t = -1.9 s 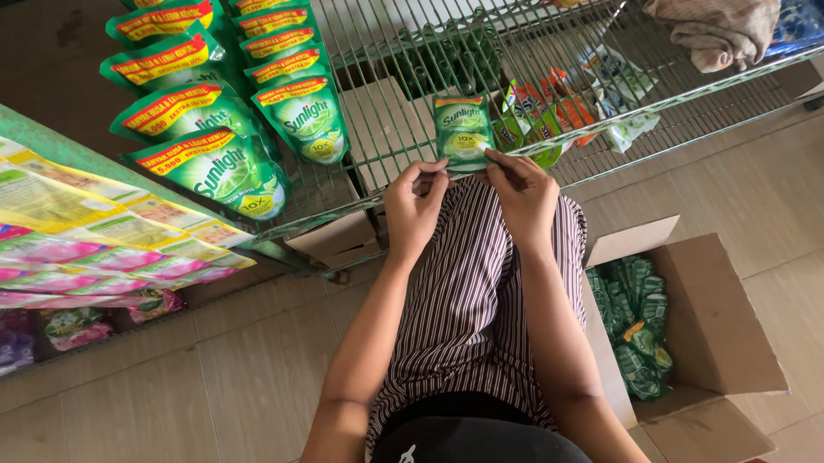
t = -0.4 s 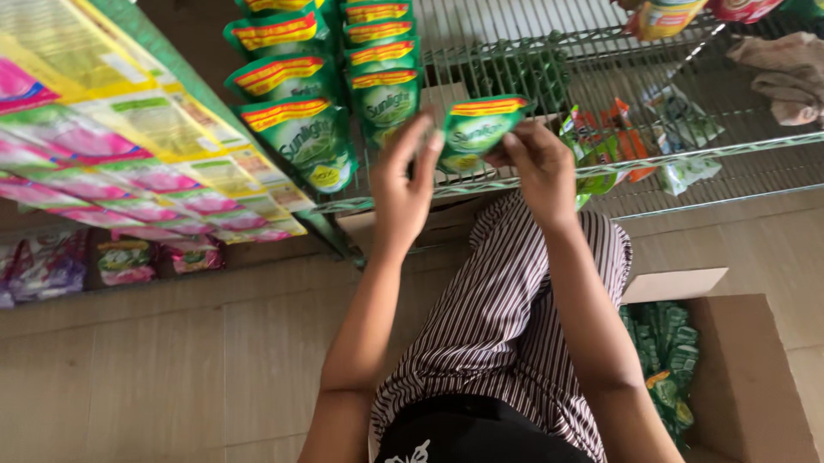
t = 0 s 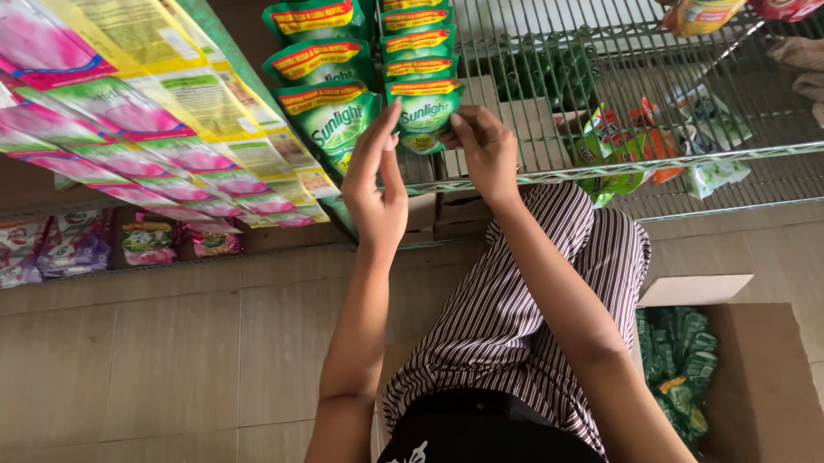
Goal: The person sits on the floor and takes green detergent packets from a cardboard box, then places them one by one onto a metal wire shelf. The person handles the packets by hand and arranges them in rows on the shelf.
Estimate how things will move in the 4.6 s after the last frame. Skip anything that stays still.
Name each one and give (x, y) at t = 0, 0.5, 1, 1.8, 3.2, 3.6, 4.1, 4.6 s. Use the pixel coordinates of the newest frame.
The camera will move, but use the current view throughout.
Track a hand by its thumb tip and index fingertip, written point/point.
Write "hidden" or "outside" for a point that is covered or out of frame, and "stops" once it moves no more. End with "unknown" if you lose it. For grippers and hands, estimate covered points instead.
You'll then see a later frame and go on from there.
green Sunlight detergent pouch: (422, 117) (419, 109) (392, 96) stops
green Sunlight detergent pouch: (684, 405) (684, 405) (684, 405) (739, 368) (811, 219) (700, 138) (541, 128) (530, 129)
left hand: (387, 141)/(393, 107) (401, 142)/(404, 109) (493, 142)/(510, 107) (757, 313)/(804, 302) (759, 264)/(753, 252) (656, 172)/(655, 170) (539, 160)/(537, 159) (525, 179)/(523, 160)
right hand: (457, 118)/(450, 113) (450, 119)/(446, 114) (488, 128)/(500, 83) (736, 360)/(769, 372) outside (712, 218)/(737, 187) (577, 166)/(580, 152) (573, 174)/(574, 163)

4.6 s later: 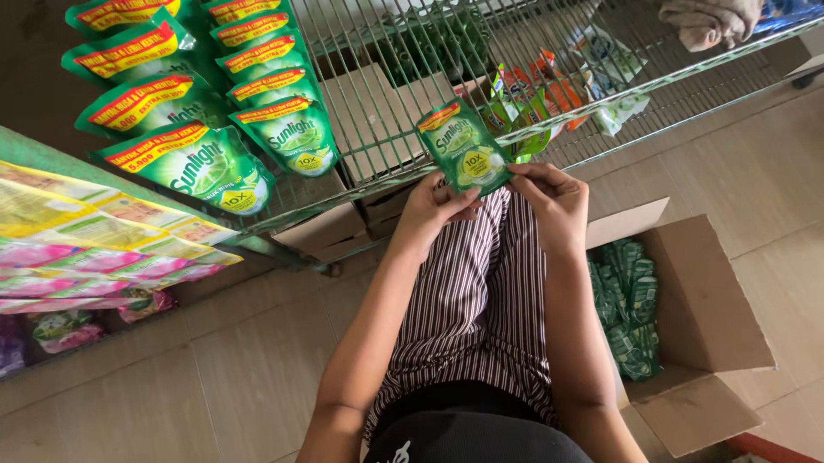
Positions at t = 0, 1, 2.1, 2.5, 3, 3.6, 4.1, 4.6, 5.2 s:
green Sunlight detergent pouch: (463, 149) (492, 155) (349, 172) (333, 180) (329, 173) (280, 192) stops
left hand: (472, 193)/(466, 172) (461, 158)/(466, 143) (287, 170)/(263, 148) (299, 179)/(287, 151) (248, 174)/(249, 146) (625, 204)/(656, 169) (676, 260)/(718, 233) (680, 254)/(721, 228) (680, 258)/(716, 235)
right hand: (517, 178)/(516, 167) (531, 124)/(533, 93) (363, 164)/(371, 169) (346, 169)/(354, 172) (342, 185)/(344, 164) (644, 184)/(649, 174) (675, 332)/(687, 333) (647, 306)/(691, 307) (659, 309)/(672, 306)

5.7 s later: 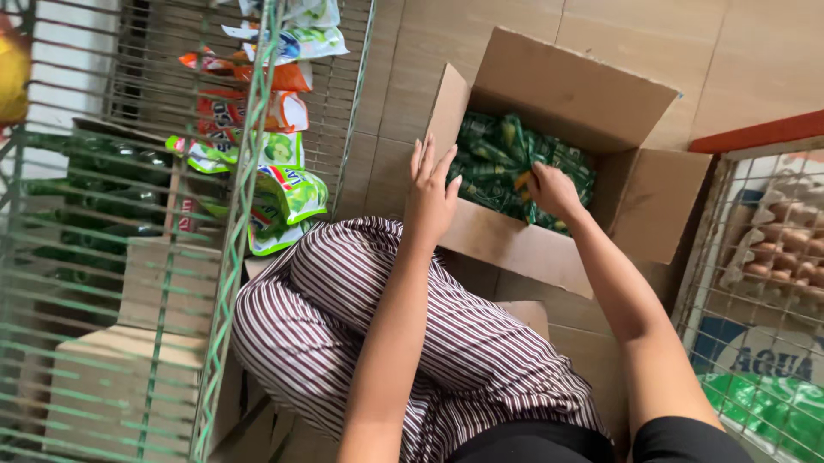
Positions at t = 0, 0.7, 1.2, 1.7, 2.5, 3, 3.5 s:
bunch of green detergent pouches: (518, 161) (515, 194) (201, 269) (155, 161) (107, 137) stops
green Sunlight detergent pouch: hidden hidden hidden (243, 209) (251, 162) (371, 191) (438, 207)
left hand: (459, 179)/(455, 146) (439, 215)/(410, 177) (207, 312)/(175, 264) (136, 222)/(58, 199) (117, 269)/(84, 246) (281, 213)/(301, 201) (368, 186)/(359, 177)
right hand: (529, 178)/(537, 176) (560, 167)/(541, 156) (339, 176)/(308, 162) (231, 141)/(257, 159) (283, 148)/(273, 148) (427, 211)/(418, 175) (507, 201)/(487, 181)

